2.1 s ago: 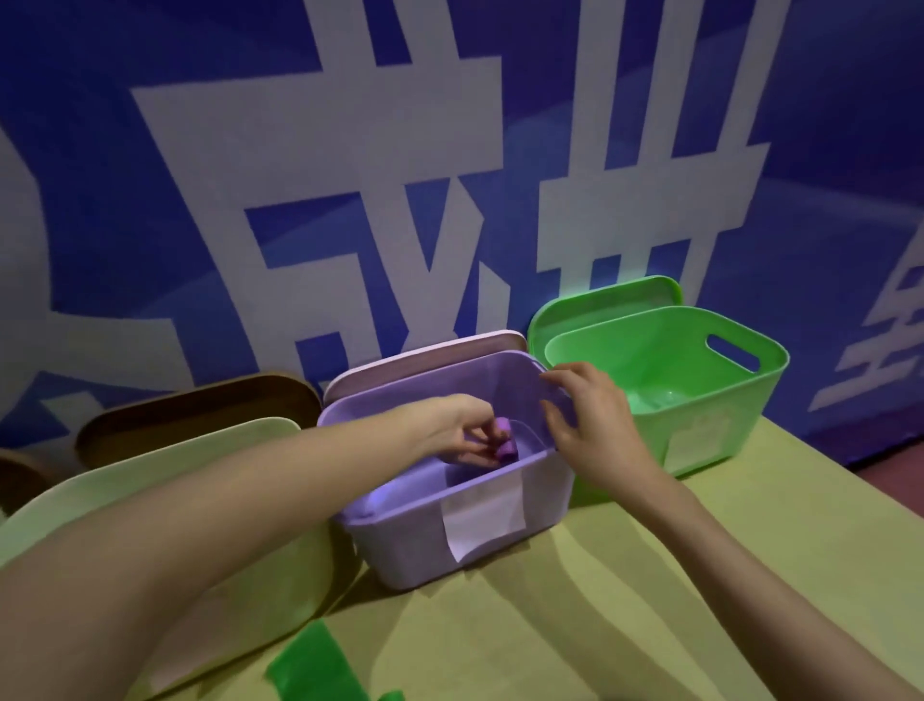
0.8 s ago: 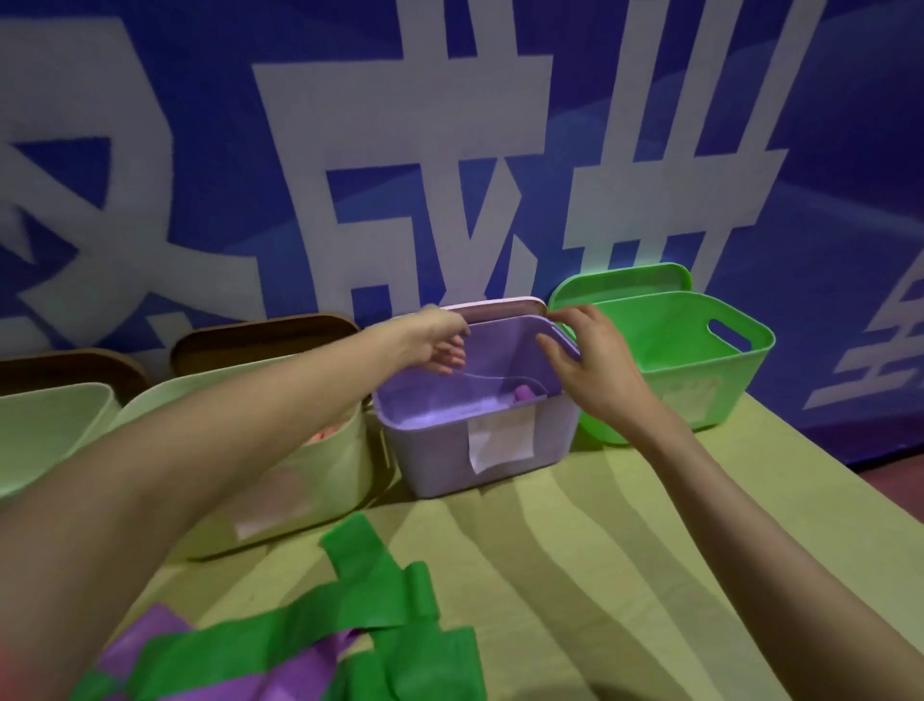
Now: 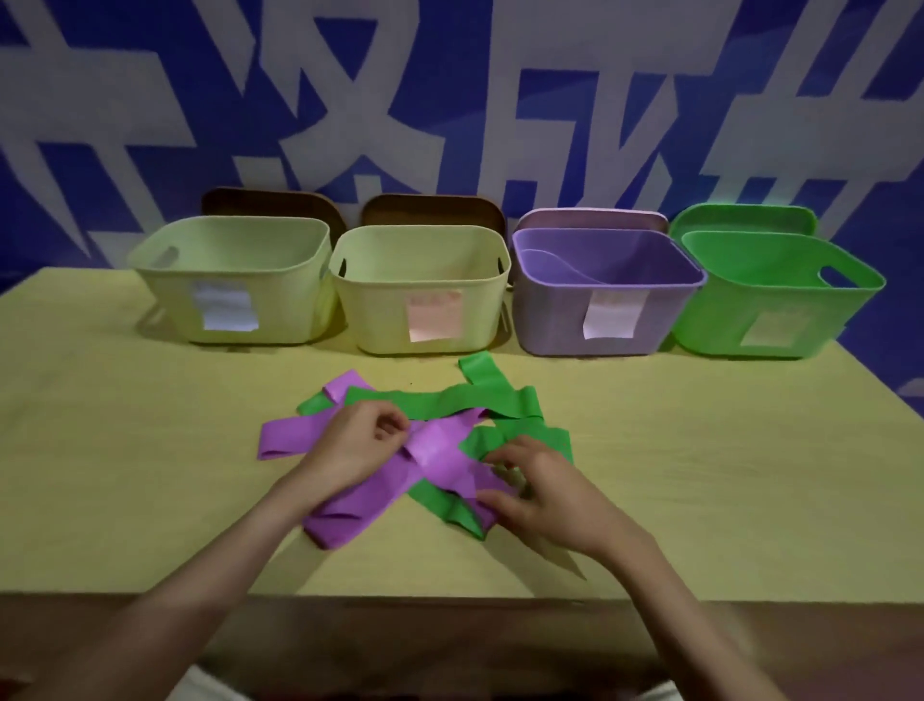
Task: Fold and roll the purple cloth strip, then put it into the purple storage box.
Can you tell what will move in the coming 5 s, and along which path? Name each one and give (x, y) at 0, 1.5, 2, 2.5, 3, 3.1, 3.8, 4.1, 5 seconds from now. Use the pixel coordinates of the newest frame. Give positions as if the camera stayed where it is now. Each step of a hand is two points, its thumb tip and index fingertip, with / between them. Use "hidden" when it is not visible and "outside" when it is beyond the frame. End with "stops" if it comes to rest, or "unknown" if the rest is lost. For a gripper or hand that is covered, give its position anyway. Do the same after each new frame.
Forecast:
purple cloth strip: (440, 455) (484, 392) (532, 381) (516, 434) (572, 431) (589, 434) (612, 434) (617, 451) (621, 472)
left hand: (404, 438)/(410, 434) (464, 468)/(451, 388) (450, 425)/(455, 402) (403, 438)/(403, 418) (452, 426)/(456, 413) (466, 422)/(477, 412) (602, 363)/(606, 356) (594, 452)/(604, 452) (613, 578)/(605, 560)
right hand: (472, 492)/(481, 461) (530, 361)/(521, 351) (603, 363)/(584, 349) (637, 412)/(630, 399) (691, 446)/(698, 422) (711, 451)/(722, 427) (641, 503)/(634, 506) (643, 544)/(640, 523) (644, 582)/(647, 568)

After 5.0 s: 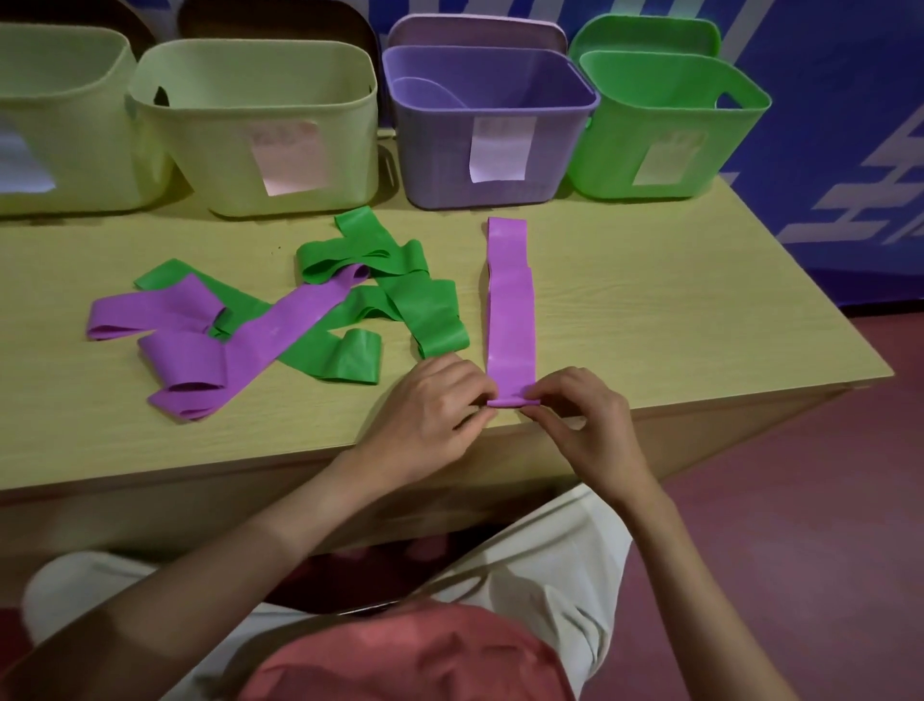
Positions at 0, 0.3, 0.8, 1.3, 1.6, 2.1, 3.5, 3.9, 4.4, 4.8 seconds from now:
purple cloth strip: (510, 315) (512, 317) (512, 314) (511, 313) (512, 313) (513, 310) (514, 307) (503, 334) (474, 338) (463, 343)
left hand: (494, 407)/(488, 393) (495, 394)/(489, 395) (499, 386)/(491, 393) (496, 386)/(499, 384) (497, 401)/(498, 394) (496, 393)/(497, 392) (504, 366)/(505, 361) (481, 348)/(487, 340) (446, 322)/(459, 301) (428, 304)/(454, 311)
right hand: (524, 407)/(527, 394) (523, 409)/(527, 398) (525, 400)/(529, 406) (520, 397)/(518, 396) (524, 399)/(524, 383) (525, 395)/(522, 374) (517, 382)/(528, 372) (519, 356)/(511, 350) (474, 333)/(473, 299) (461, 319)/(470, 314)

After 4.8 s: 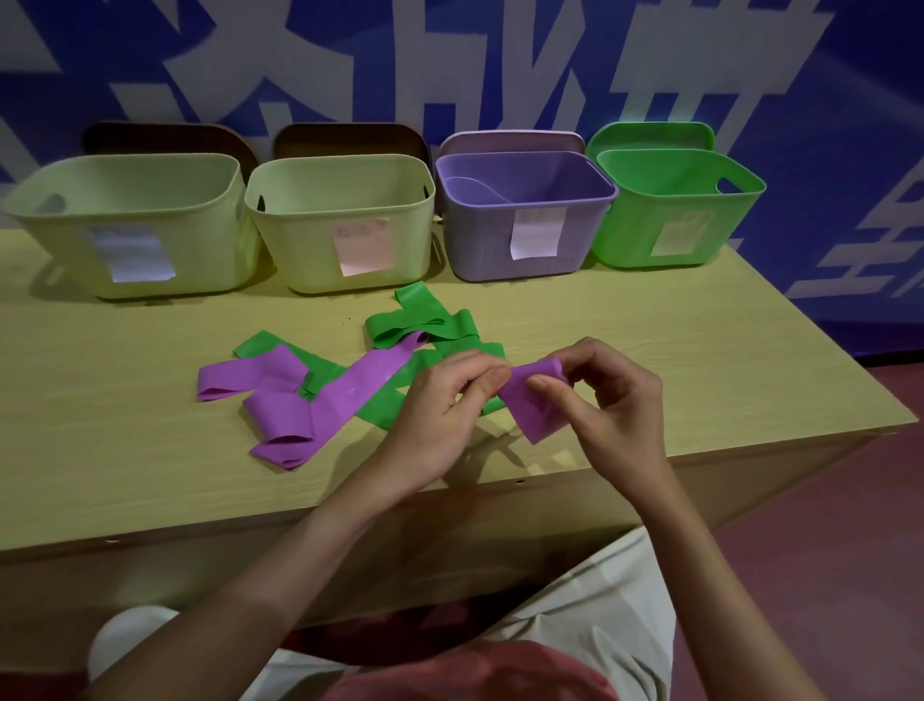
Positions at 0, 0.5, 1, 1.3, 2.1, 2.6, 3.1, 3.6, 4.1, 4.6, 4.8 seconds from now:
purple cloth strip: (533, 396) (509, 391) (505, 392) (498, 385) (491, 373) (500, 383) (495, 385) (491, 398) (484, 396) (475, 401) (475, 395)
left hand: (504, 365)/(520, 370) (484, 361)/(495, 372) (479, 364)/(484, 370) (475, 359)/(472, 385) (470, 340)/(473, 377) (479, 342)/(471, 395) (466, 351)/(469, 393) (469, 361)/(465, 393) (458, 344)/(448, 390) (451, 363)/(449, 402) (445, 353)/(432, 396)
right hand: (533, 376)/(539, 372) (510, 381)/(516, 370) (506, 369)/(505, 364) (497, 378)/(501, 363) (487, 368)/(486, 335) (497, 360)/(492, 355) (492, 369)/(495, 332) (491, 367)/(487, 360) (481, 368)/(479, 340) (476, 363)/(467, 353) (472, 374)/(477, 324)

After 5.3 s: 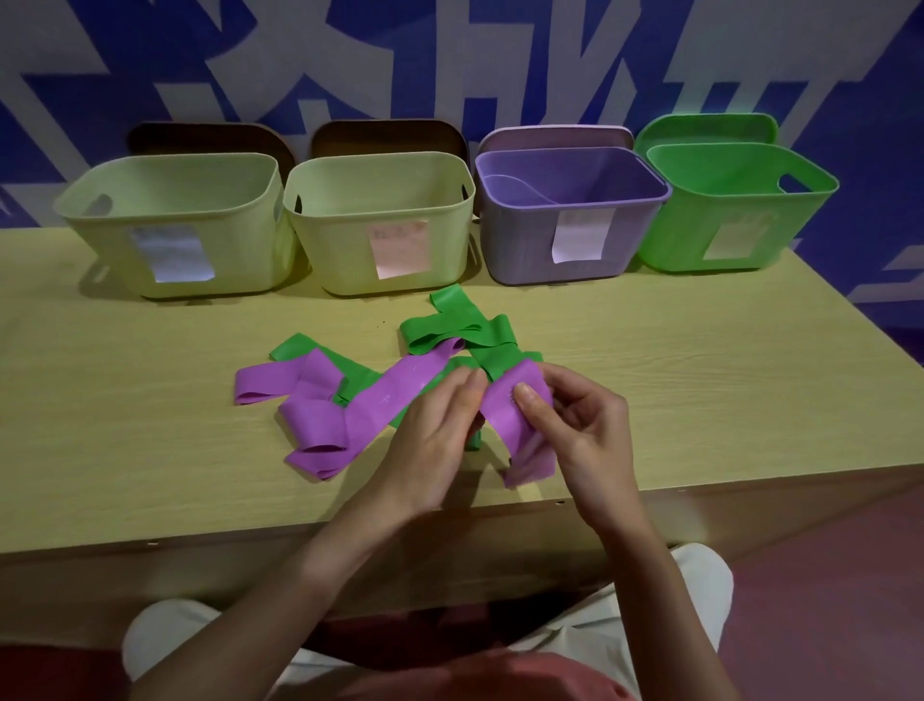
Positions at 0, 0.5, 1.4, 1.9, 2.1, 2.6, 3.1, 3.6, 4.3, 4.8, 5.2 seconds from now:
left hand: (489, 369)/(491, 412) (479, 370)/(467, 424) (489, 367)/(468, 424) (464, 363)/(463, 418) (477, 373)/(465, 431) (487, 382)/(480, 422) (492, 383)/(497, 435) (479, 373)/(477, 443) (471, 382)/(484, 409) (475, 367)/(451, 430) (486, 386)/(475, 420)
right hand: (509, 391)/(509, 370) (505, 388)/(502, 359) (515, 378)/(504, 364) (512, 385)/(502, 363) (516, 384)/(505, 371) (515, 392)/(504, 373) (524, 392)/(522, 366) (517, 400)/(512, 368) (501, 391)/(502, 373) (503, 379)/(502, 348) (504, 376)/(501, 355)

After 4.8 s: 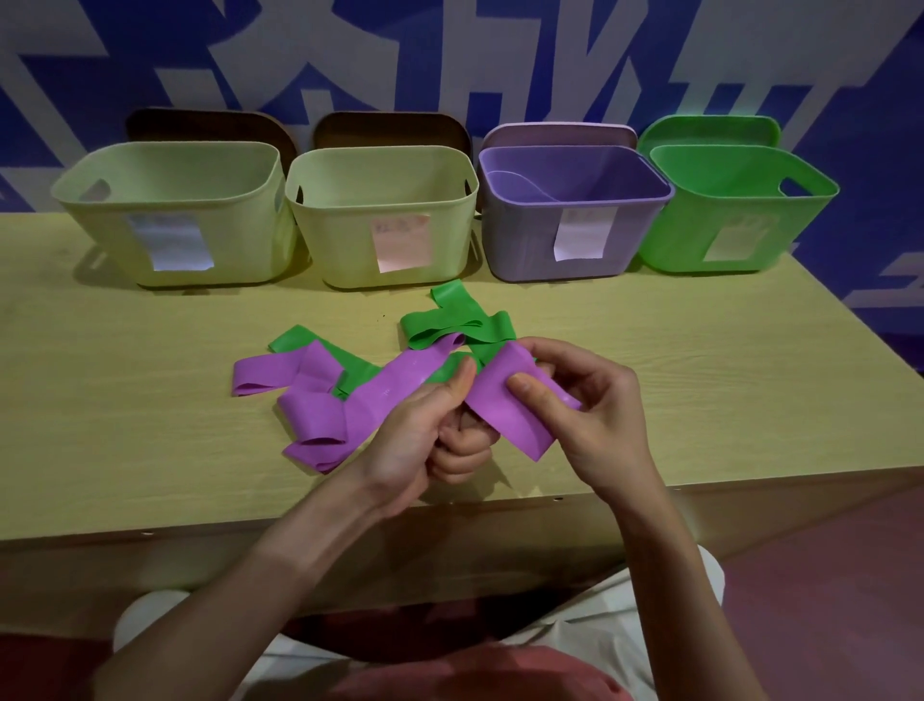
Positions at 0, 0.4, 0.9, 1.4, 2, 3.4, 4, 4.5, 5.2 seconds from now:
purple cloth strip: (511, 397) (509, 396) (512, 383) (507, 395) (503, 368) (583, 286) (604, 148) (580, 217) (584, 233)
left hand: (479, 361)/(454, 424) (489, 381)/(476, 415) (477, 366)/(466, 423) (489, 384)/(485, 412) (480, 369)/(477, 404) (579, 295)/(581, 305) (595, 166)/(598, 157) (572, 219)/(577, 214) (583, 232)/(578, 233)
right hand: (507, 374)/(507, 343) (507, 371)/(504, 350) (517, 366)/(518, 325) (506, 380)/(503, 358) (530, 370)/(515, 351) (595, 282)/(574, 251) (649, 173)/(648, 160) (622, 184)/(622, 175) (623, 182)/(625, 174)

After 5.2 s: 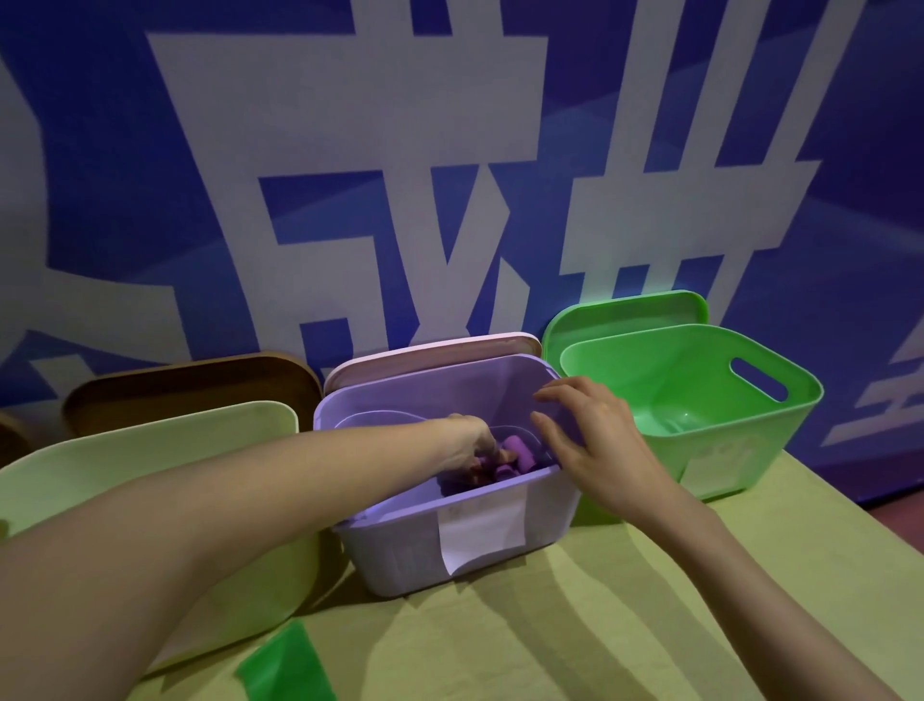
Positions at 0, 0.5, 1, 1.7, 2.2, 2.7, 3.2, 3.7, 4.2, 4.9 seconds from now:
left hand: (503, 459)/(496, 462) (455, 409)/(447, 418) (282, 487)/(285, 462) outside outside outside outside outside outside (433, 635)/(457, 617)
right hand: (533, 418)/(534, 400) (531, 393)/(535, 375) (368, 646)/(398, 497) outside outside outside outside outside outside outside

